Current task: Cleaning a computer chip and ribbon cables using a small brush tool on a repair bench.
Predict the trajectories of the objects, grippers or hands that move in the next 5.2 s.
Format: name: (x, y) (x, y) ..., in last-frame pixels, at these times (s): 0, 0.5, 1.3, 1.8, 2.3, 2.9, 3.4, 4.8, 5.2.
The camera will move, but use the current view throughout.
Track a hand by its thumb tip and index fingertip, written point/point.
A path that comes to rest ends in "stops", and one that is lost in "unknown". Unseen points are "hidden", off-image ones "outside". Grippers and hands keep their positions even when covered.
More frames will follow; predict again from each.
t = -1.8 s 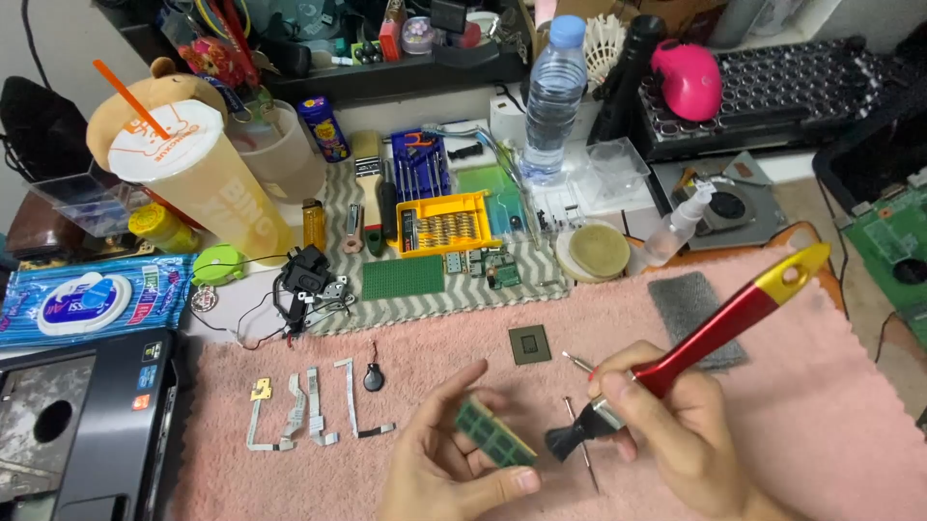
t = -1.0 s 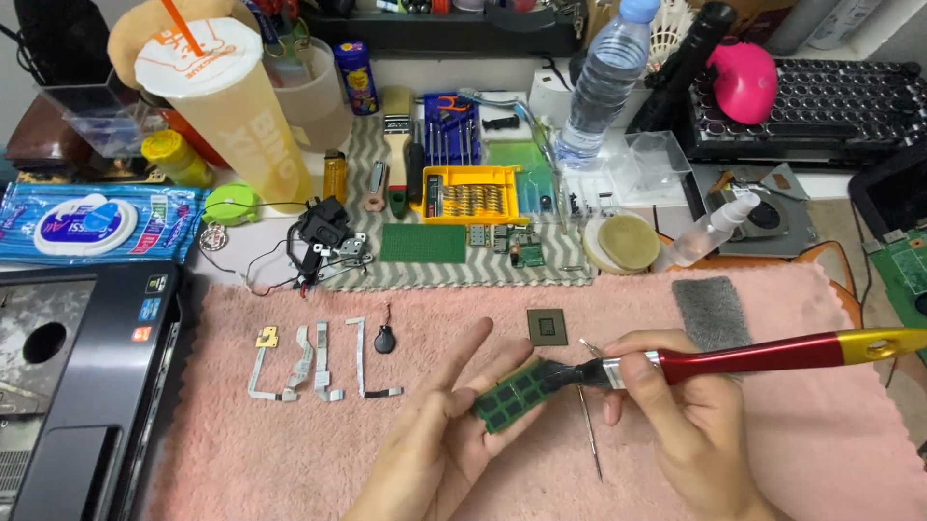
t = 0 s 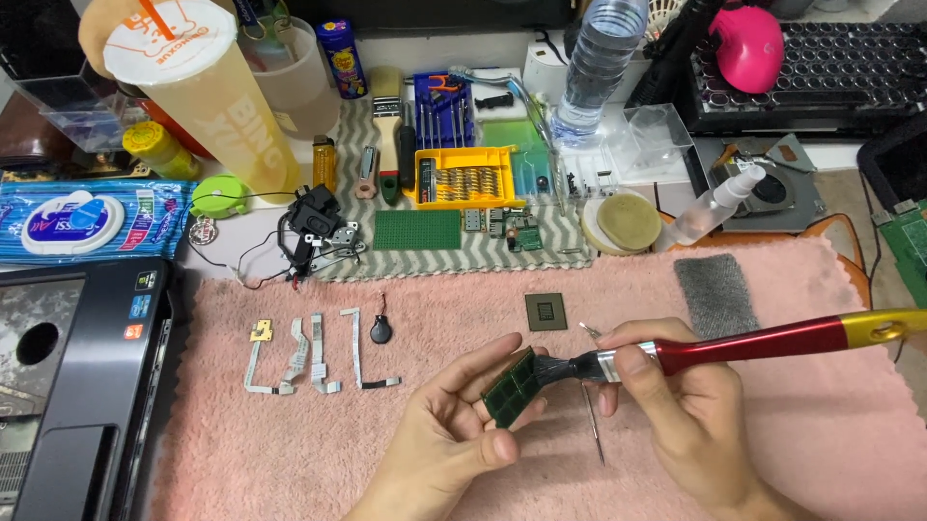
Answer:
red and gold handled brush: (731, 349) (731, 343) (735, 374) (731, 382) (736, 373) (740, 373) (735, 387) (745, 392) (752, 350)
green RAM module: (513, 388) (522, 385) (520, 408) (514, 412) (527, 418) (513, 415) (508, 401) (520, 418) (538, 422)
left hand: (507, 441)/(518, 345) (491, 382)/(531, 350) (499, 401)/(537, 375) (493, 418)/(530, 373) (512, 427)/(537, 377) (499, 422)/(528, 358) (489, 417)/(516, 358) (508, 435)/(534, 373) (521, 430)/(547, 378)
right hand: (627, 355)/(606, 350) (622, 350)/(605, 345) (621, 383)/(602, 363) (613, 390)/(597, 376) (608, 385)/(592, 369) (608, 392)/(592, 380) (614, 395)/(597, 386) (620, 411)/(598, 397) (614, 373)/(597, 377)

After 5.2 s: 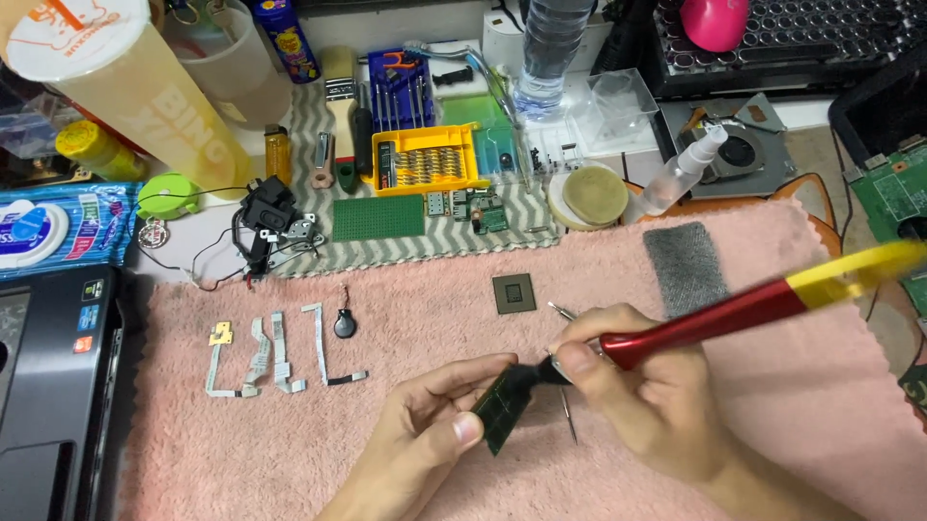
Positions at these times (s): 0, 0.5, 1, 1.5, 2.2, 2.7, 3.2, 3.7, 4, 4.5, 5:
red and gold handled brush: (710, 321) (703, 322) (683, 307) (674, 399) (646, 429) (649, 422) (646, 438) (662, 428) (659, 403) (663, 394) (669, 363)
green RAM module: (501, 408) (497, 400) (499, 397) (495, 369) (490, 374) (493, 377) (488, 368) (488, 371) (481, 371) (483, 365) (486, 360)
left hand: (480, 419)/(512, 362) (476, 411)/(507, 355) (479, 405)/(510, 354) (455, 361)/(516, 336) (457, 360)/(518, 354) (462, 370)/(514, 372) (456, 362)/(515, 338) (456, 368)/(508, 345) (460, 360)/(509, 343) (452, 356)/(510, 330) (453, 356)/(514, 329)
right hand: (573, 354)/(559, 358) (572, 352)/(560, 353) (568, 338)/(556, 351) (539, 385)/(533, 358) (519, 419)/(508, 387) (530, 417)/(516, 380) (517, 414)/(508, 378) (526, 407)/(512, 374) (516, 395)/(503, 369) (526, 385)/(515, 359) (537, 363)/(530, 346)

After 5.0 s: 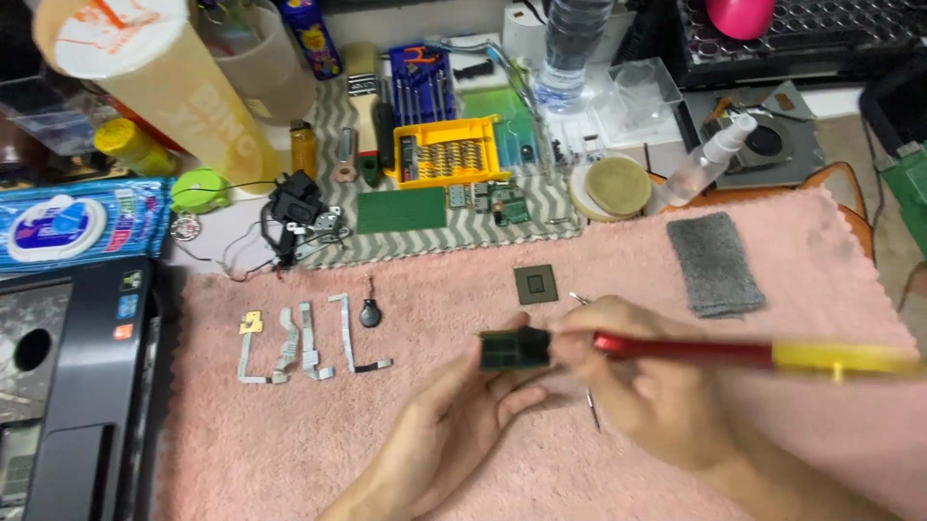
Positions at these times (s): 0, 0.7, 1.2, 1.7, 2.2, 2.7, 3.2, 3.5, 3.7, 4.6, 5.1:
red and gold handled brush: (702, 353) (722, 345) (700, 336) (703, 335) (696, 386) (705, 388) (710, 347) (722, 337) (734, 331) (687, 342) (696, 352)
left hand: (482, 346)/(541, 321) (491, 358)/(542, 330) (489, 358)/(538, 330) (486, 355)/(541, 335) (480, 357)/(531, 324) (469, 356)/(514, 314) (465, 345)/(516, 311) (472, 345)/(524, 317) (481, 351)/(532, 319) (488, 351)/(543, 326) (487, 351)/(538, 327)
right hand: (567, 353)/(559, 336) (605, 343)/(593, 324) (566, 354)/(552, 341) (576, 354)/(562, 335) (555, 386)/(548, 366) (567, 388)/(558, 377) (578, 340)/(570, 314) (587, 338)/(572, 322) (598, 333)/(585, 309) (564, 366)/(553, 360) (562, 374)/(546, 357)

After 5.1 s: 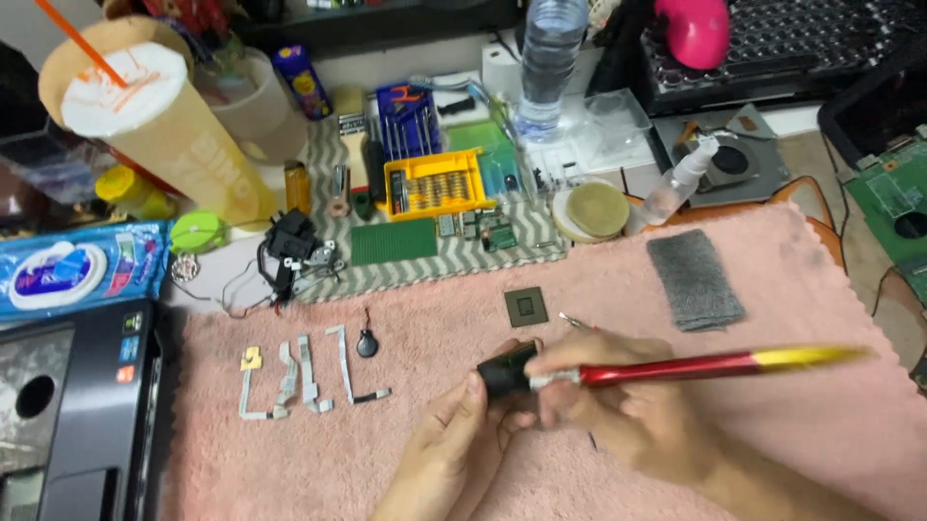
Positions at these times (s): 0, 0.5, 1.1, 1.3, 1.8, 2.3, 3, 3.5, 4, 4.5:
red and gold handled brush: (675, 369) (679, 296) (682, 319) (684, 335) stops
green RAM module: (507, 372) (473, 359) (496, 374) (477, 375) (496, 414) (506, 387) (509, 374) (508, 383) (503, 372) (502, 374)
left hand: (481, 377)/(530, 350) (428, 352)/(484, 328) (450, 375)/(511, 338) (428, 368)/(494, 328) (493, 402)/(477, 324) (495, 398)/(495, 346) (505, 403)/(494, 362) (509, 410)/(502, 377) (498, 400)/(485, 364) (496, 397)/(486, 367)
right hand: (552, 396)/(536, 380) (658, 340)/(644, 344) (690, 344)/(690, 298) (658, 346)/(657, 317) (542, 388)/(532, 376) (546, 401)/(546, 377) (542, 395)/(526, 348) (538, 396)/(527, 377) (543, 258)/(531, 238) (505, 227)/(497, 217)

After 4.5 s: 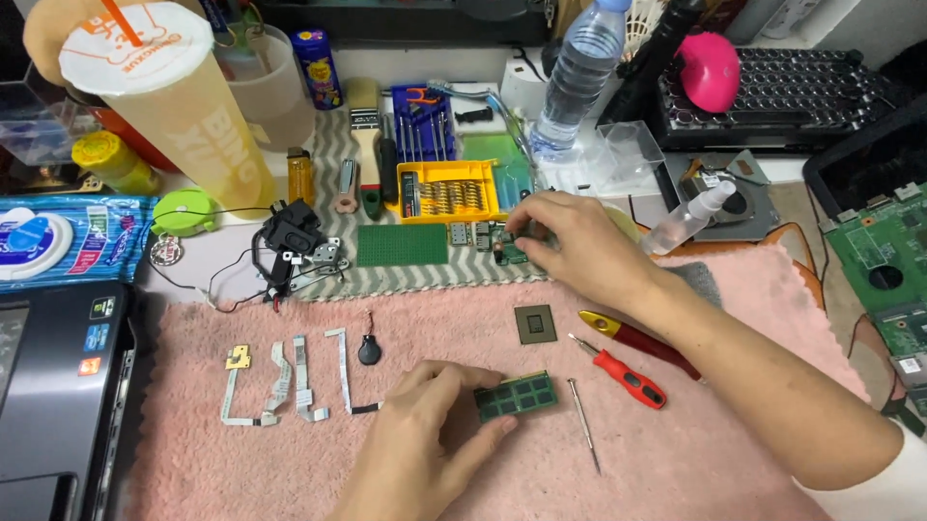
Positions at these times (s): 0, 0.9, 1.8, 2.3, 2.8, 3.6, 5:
right hand: (519, 244)/(512, 234) (494, 250)/(489, 255) (481, 229)/(483, 227) (476, 257)/(477, 224) (479, 250)/(477, 227) (541, 266)/(521, 240) (522, 239)/(509, 235)

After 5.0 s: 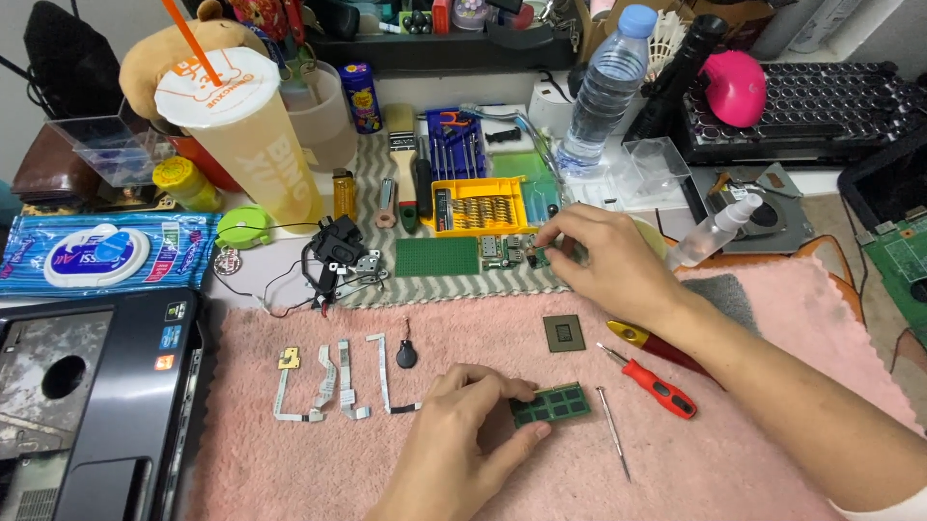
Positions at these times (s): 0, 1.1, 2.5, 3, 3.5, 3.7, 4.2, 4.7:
green RAM module: (549, 405) (536, 387) (497, 287) stops
small green circuit board with ports: (540, 256) (536, 254) (537, 251) (531, 254) (526, 251) (522, 252) hidden hidden
left hand: (546, 428)/(535, 399) (531, 413)/(511, 361) (500, 379)/(483, 334) (495, 378)/(487, 343) (496, 377)/(490, 341) (496, 378)/(492, 345) (498, 379)/(495, 352) (498, 380)/(497, 353)
right hand: (552, 252)/(539, 248) (552, 362)/(543, 340) (525, 239)/(525, 227) (522, 232)/(523, 224) (522, 235)/(523, 228) (521, 252)/(517, 240) (513, 276)/(500, 261) (515, 269)/(505, 254)

